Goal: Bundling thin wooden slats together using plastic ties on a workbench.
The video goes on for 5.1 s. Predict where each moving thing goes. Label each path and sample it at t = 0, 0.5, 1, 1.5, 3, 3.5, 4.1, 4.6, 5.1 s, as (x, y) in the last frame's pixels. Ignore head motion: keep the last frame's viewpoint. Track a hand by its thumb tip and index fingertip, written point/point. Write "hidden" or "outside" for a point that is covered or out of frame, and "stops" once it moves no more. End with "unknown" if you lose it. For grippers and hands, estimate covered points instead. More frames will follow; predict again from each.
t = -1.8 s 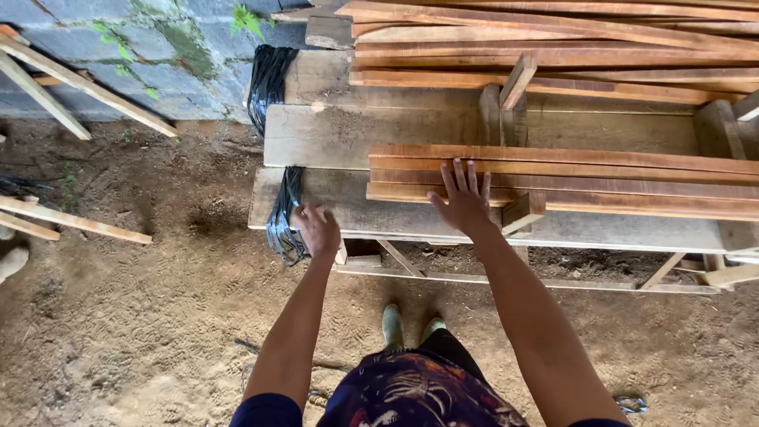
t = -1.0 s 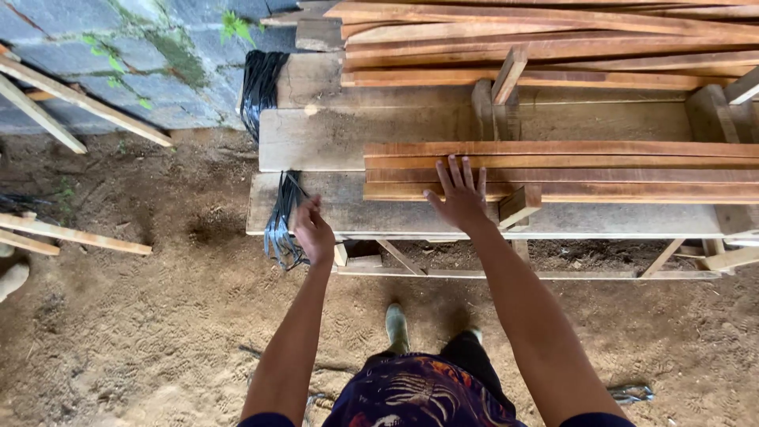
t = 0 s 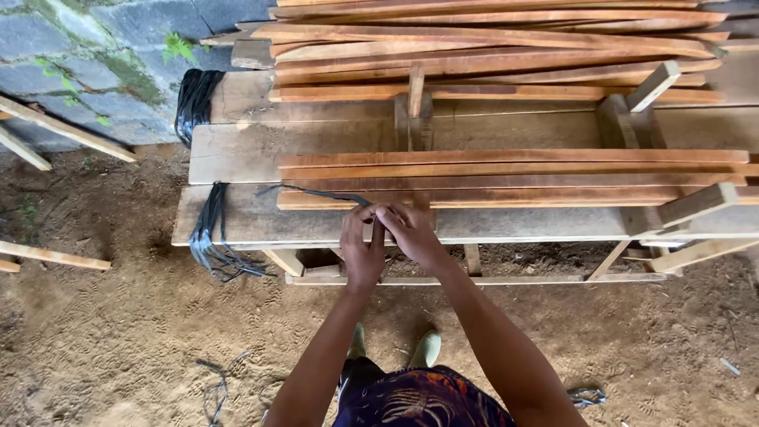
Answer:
black plastic tie: (365, 203) (424, 183) (484, 123) (479, 104) (422, 146) (469, 171) (471, 153) (465, 155) (445, 161)
left hand: (378, 216)/(378, 205) (393, 173)/(386, 169) (476, 120)/(474, 120) (456, 96)/(451, 99) (459, 220)/(452, 216) (455, 212)/(458, 211) (453, 211)/(465, 191) (457, 159)/(464, 151) (448, 133)/(445, 132)
right hand: (385, 214)/(374, 208) (469, 193)/(460, 189) (480, 137)/(484, 111) (509, 116)/(501, 112) (457, 150)/(457, 153) (449, 143)/(446, 145) (453, 143)/(446, 135) (452, 127)/(450, 133) (447, 139)/(454, 149)

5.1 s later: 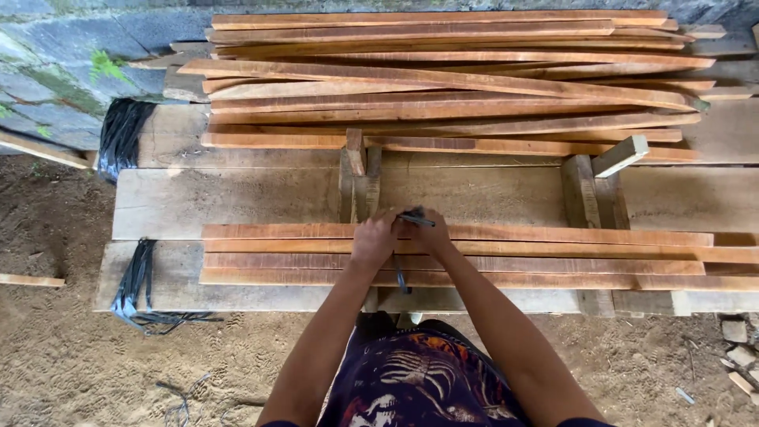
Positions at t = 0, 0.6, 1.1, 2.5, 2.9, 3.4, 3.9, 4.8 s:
black plastic tie: (398, 247) (394, 239) (394, 237) (397, 233) (390, 241) (385, 239) (392, 235) (389, 233)
left hand: (401, 220)/(399, 216) (402, 227)/(397, 224) (393, 213)/(394, 209) (403, 219)/(400, 216) (389, 211)/(394, 224) (384, 210)/(398, 236) (389, 202)/(389, 205) (381, 199)/(382, 222)
right hand: (404, 217)/(411, 228) (391, 213)/(386, 213) (407, 191)/(399, 189) (413, 199)/(411, 202) (408, 204)/(409, 213) (397, 209)/(395, 205) (392, 216)/(401, 207) (398, 186)/(402, 190)

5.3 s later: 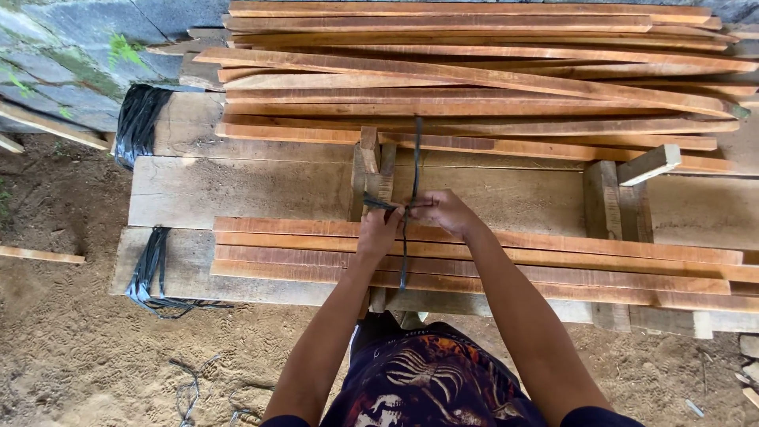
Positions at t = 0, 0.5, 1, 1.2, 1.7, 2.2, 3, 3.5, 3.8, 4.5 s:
black plastic tie: (404, 231) (402, 235) (406, 235) (410, 235) (407, 236) (413, 241) (398, 241) (400, 247) (400, 254) (395, 248)
bundle of thin wooden slats: (496, 263) (496, 263) (496, 263) (496, 263) (496, 263) (496, 263) (496, 263) (478, 272) stops
left hand: (400, 200)/(396, 224) (402, 203)/(394, 224) (396, 224)/(387, 234) (395, 223)/(387, 230) (394, 211)/(396, 219) (395, 224)/(398, 224) (385, 220)/(383, 239) (385, 233)/(390, 246) (389, 233)/(394, 244) (385, 220)/(381, 230)
right hand: (414, 214)/(408, 200) (411, 207)/(407, 207) (419, 201)/(421, 211) (422, 198)/(426, 205) (413, 196)/(420, 204) (420, 188)/(419, 196) (405, 185)/(417, 200) (392, 200)/(406, 205) (393, 200)/(405, 214) (422, 194)/(420, 203)

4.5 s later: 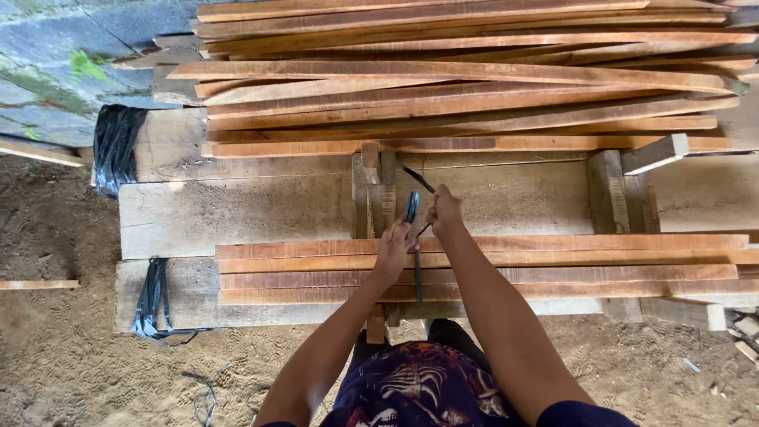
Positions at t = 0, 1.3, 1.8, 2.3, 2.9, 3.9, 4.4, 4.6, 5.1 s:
left hand: (407, 223)/(404, 234) (412, 224)/(412, 242) (413, 233)/(420, 249) (413, 219)/(412, 237) (416, 237)/(422, 254) (419, 225)/(414, 251) (395, 224)/(398, 217) (397, 224)/(400, 217) (412, 245)/(412, 251)
right hand: (438, 191)/(437, 200) (417, 184)/(419, 201) (413, 191)/(414, 205) (413, 188)/(416, 205) (413, 190)/(413, 205) (456, 201)/(452, 213) (425, 270)/(414, 254) stops

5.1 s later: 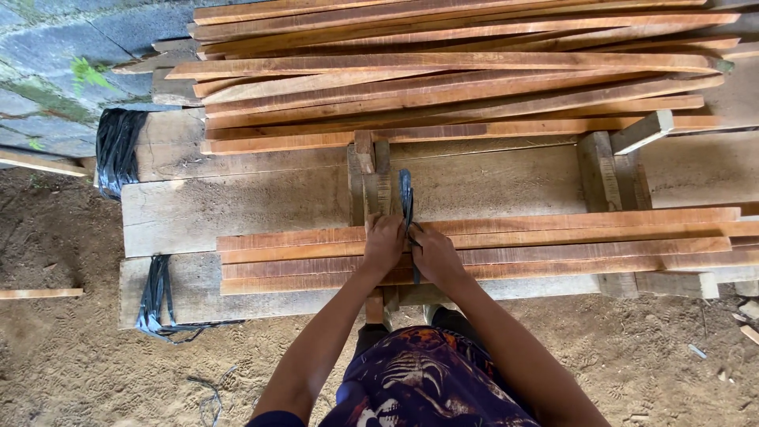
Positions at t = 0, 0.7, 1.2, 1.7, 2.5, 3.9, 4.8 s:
left hand: (404, 222)/(404, 228) (413, 213)/(411, 225) (417, 222)/(412, 217) (414, 223)/(413, 213) (411, 228)/(404, 220) (411, 222)/(399, 221) (407, 225)/(404, 224)
right hand: (415, 244)/(409, 229) (422, 234)/(412, 225) (427, 207)/(421, 180) (416, 218)/(418, 194) (420, 226)/(413, 216) (420, 221)/(425, 225) (415, 220)/(416, 218)

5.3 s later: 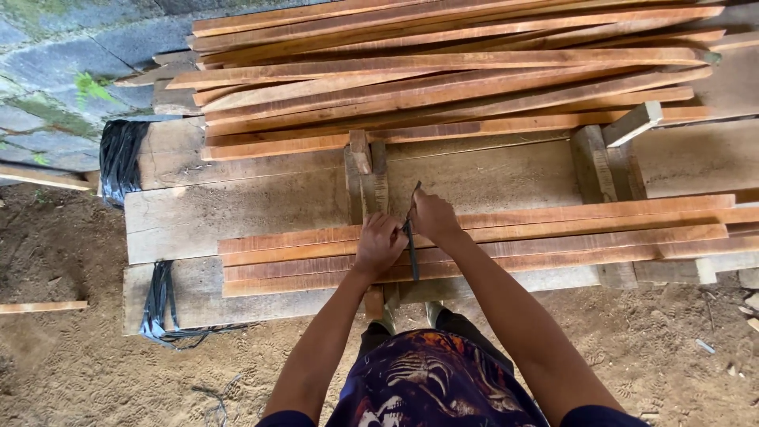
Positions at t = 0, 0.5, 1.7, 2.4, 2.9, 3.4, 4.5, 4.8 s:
bundle of thin wooden slats: (489, 243) (489, 243) (489, 243) (502, 243) (500, 242) (500, 225) stops
left hand: (399, 230)/(398, 233) (401, 227)/(399, 230) (366, 221)/(373, 223) (335, 223)/(317, 241) (321, 234)/(317, 244) (322, 241)/(308, 218) (259, 311)/(256, 278) (242, 319)/(238, 288)
right hand: (414, 209)/(420, 209) (406, 201)/(419, 216) (421, 187)/(435, 193) (434, 208)/(462, 229) (435, 215)/(456, 233) (435, 211)/(449, 193) (278, 300)/(304, 250) (284, 293)/(306, 248)

